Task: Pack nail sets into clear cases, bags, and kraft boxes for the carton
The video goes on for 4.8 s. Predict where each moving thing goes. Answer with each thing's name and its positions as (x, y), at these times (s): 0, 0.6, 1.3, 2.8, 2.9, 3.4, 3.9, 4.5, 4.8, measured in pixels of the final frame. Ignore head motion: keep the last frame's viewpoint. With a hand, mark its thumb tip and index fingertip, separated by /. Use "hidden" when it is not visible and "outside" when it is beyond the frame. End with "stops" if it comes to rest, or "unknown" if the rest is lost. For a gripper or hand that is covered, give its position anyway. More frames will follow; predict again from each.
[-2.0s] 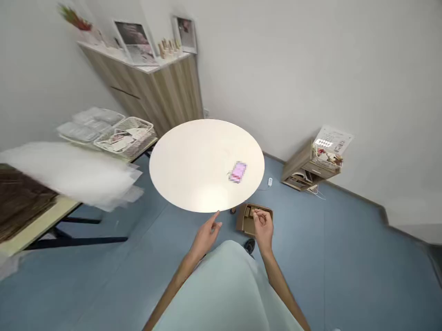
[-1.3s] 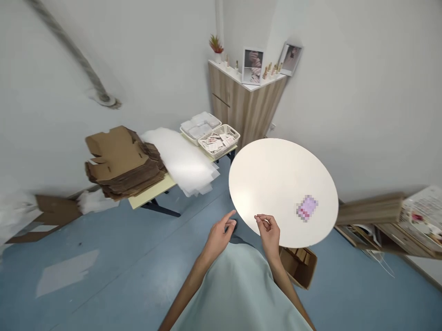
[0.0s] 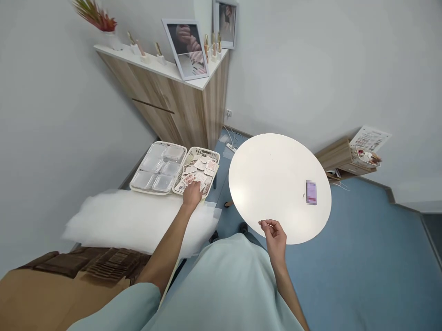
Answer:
press-on nail set card: hidden (213, 184) (287, 207) (280, 205) (280, 206) (277, 204) (279, 205) (284, 210) (284, 208)
left hand: (201, 191)/(201, 186) (214, 181)/(211, 183) (290, 201)/(283, 199) (279, 204)/(274, 200) (280, 204)/(276, 198) (282, 203)/(273, 194) (279, 201)/(270, 197) (284, 206)/(276, 200) (278, 201)/(273, 213)
right hand: (264, 222)/(264, 224) (264, 210)/(262, 212) (295, 208)/(289, 213) (287, 208)/(285, 215) (287, 210)/(284, 217) (283, 208)/(280, 210) (287, 208)/(284, 212) (291, 205)/(286, 208) (292, 206)/(287, 208)

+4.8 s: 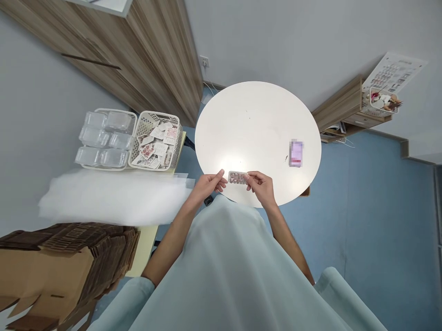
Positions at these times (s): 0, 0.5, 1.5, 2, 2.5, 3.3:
press-on nail set card: (238, 177) (235, 176) (239, 173) (248, 173) (246, 179) (218, 176)
left hand: (228, 171)/(228, 184) (234, 172)/(231, 179) (241, 172)/(241, 163) (248, 174)/(243, 168) (247, 178)/(241, 174) (190, 174)/(190, 168)
right hand: (245, 175)/(243, 178) (244, 183)/(241, 180) (244, 181)/(246, 181) (256, 180)/(255, 184) (250, 186)/(252, 169) (217, 182)/(216, 167)

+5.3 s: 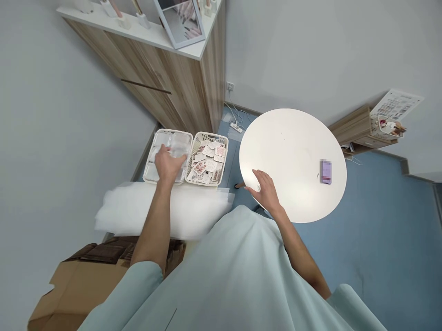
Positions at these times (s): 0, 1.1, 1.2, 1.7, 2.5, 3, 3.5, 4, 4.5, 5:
press-on nail set card: hidden (265, 187) (265, 187) (265, 187) (265, 187) (265, 187) (265, 187) (265, 187) (262, 190) (281, 188)
clear hinged plastic case: hidden (303, 184) (306, 186) (305, 194) (292, 199) (293, 196) (292, 193) (268, 192) (252, 193) (267, 186)
left hand: (187, 155)/(171, 145) (302, 191)/(290, 180) (305, 191)/(291, 183) (309, 198)/(295, 180) (296, 203)/(282, 187) (296, 201)/(282, 183) (292, 200)/(281, 181) (268, 195)/(259, 183) (252, 197)/(243, 186) (267, 190)/(258, 178)
right hand: (246, 186)/(250, 170) (312, 184)/(312, 186) (315, 183)/(313, 185) (314, 191)/(307, 190) (298, 209)/(291, 195) (306, 199)/(297, 194) (300, 187)/(292, 190) (272, 185)/(271, 182) (262, 193)/(263, 185) (284, 188)/(285, 186)

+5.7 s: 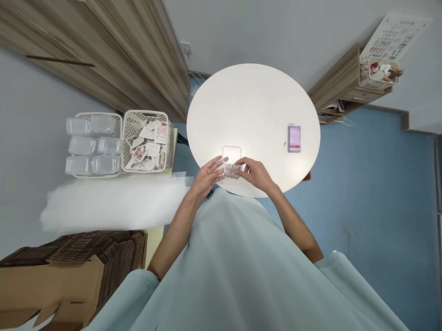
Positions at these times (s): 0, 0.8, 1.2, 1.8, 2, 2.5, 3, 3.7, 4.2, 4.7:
press-on nail set card: (232, 171) (229, 177) (231, 181) (228, 180) (227, 182) (228, 177) (229, 176) (230, 170) (221, 165) (214, 166)
clear hinged plastic case: (231, 165) (230, 167) (231, 171) (229, 174) (228, 176) (228, 176) (229, 174) (231, 170) (221, 166) (215, 166)
left hand: (225, 169)/(224, 156) (223, 173)/(222, 158) (224, 176)/(224, 162) (220, 175)/(220, 164) (221, 177)/(219, 163) (217, 171)/(218, 160) (221, 172)/(219, 158) (222, 171)/(218, 163) (215, 171)/(211, 164) (213, 168)/(207, 166)
right hand: (236, 171)/(235, 166) (234, 169)/(234, 166) (237, 155)/(237, 156) (237, 161)/(236, 161) (237, 164)/(235, 163) (234, 184)/(231, 176) (235, 183)/(238, 170) (234, 177)/(238, 183) (224, 171)/(228, 178) (218, 170)/(219, 175)

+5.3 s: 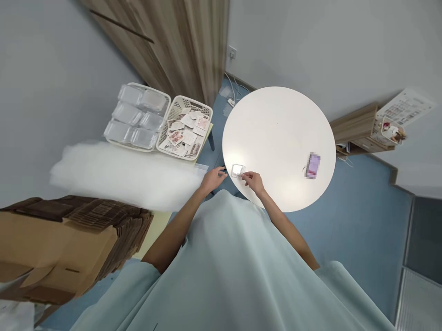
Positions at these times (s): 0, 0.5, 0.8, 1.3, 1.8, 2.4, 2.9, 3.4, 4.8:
press-on nail set card: (238, 171) (237, 171) (237, 171) (237, 171) (237, 171) (237, 171) (237, 171) (237, 171) (272, 185)
clear hinged plastic case: (238, 171) (237, 171) (237, 171) (237, 171) (237, 171) (237, 171) (237, 171) (237, 171) (271, 184)
translucent white foam wrapping sheet: hidden hidden (172, 182) (172, 183) (165, 185) (241, 164) (277, 172) (270, 166) (274, 170)
left hand: (228, 175)/(226, 169) (168, 187)/(160, 178) (167, 189)/(164, 181) (163, 190)/(169, 188) (164, 202)/(170, 201) (229, 181)/(218, 168) (270, 171)/(262, 165) (262, 163)/(257, 158) (265, 189)/(271, 180)
right hand: (242, 175)/(242, 177) (192, 174)/(193, 175) (176, 180)/(178, 180) (175, 182)/(176, 182) (168, 182)/(180, 184) (263, 173)/(262, 160) (303, 173)/(302, 165) (288, 181)/(288, 176) (288, 187)/(292, 181)

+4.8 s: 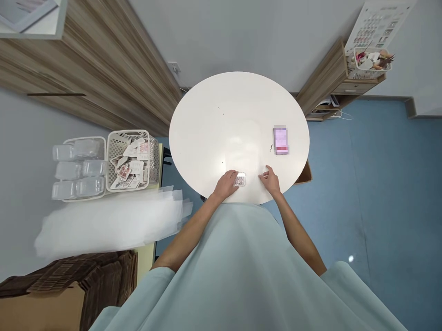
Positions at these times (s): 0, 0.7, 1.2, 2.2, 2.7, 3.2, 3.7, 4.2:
translucent white foam wrapping sheet: (243, 162) (240, 162) (233, 162) (237, 163) (235, 163) (238, 164) (236, 160) (231, 155)
left hand: (236, 186)/(240, 174) (237, 186)/(238, 173) (233, 178)/(233, 183) (229, 180)/(229, 182) (229, 180)/(228, 173) (239, 195)/(243, 179) (237, 191)/(241, 179) (235, 179)/(232, 172)
right hand: (260, 175)/(265, 166) (252, 183)/(253, 187) (235, 188)/(237, 190) (241, 180)/(244, 183) (241, 181)/(244, 184) (244, 181)/(248, 182) (252, 185)/(243, 177) (242, 174)/(242, 172)

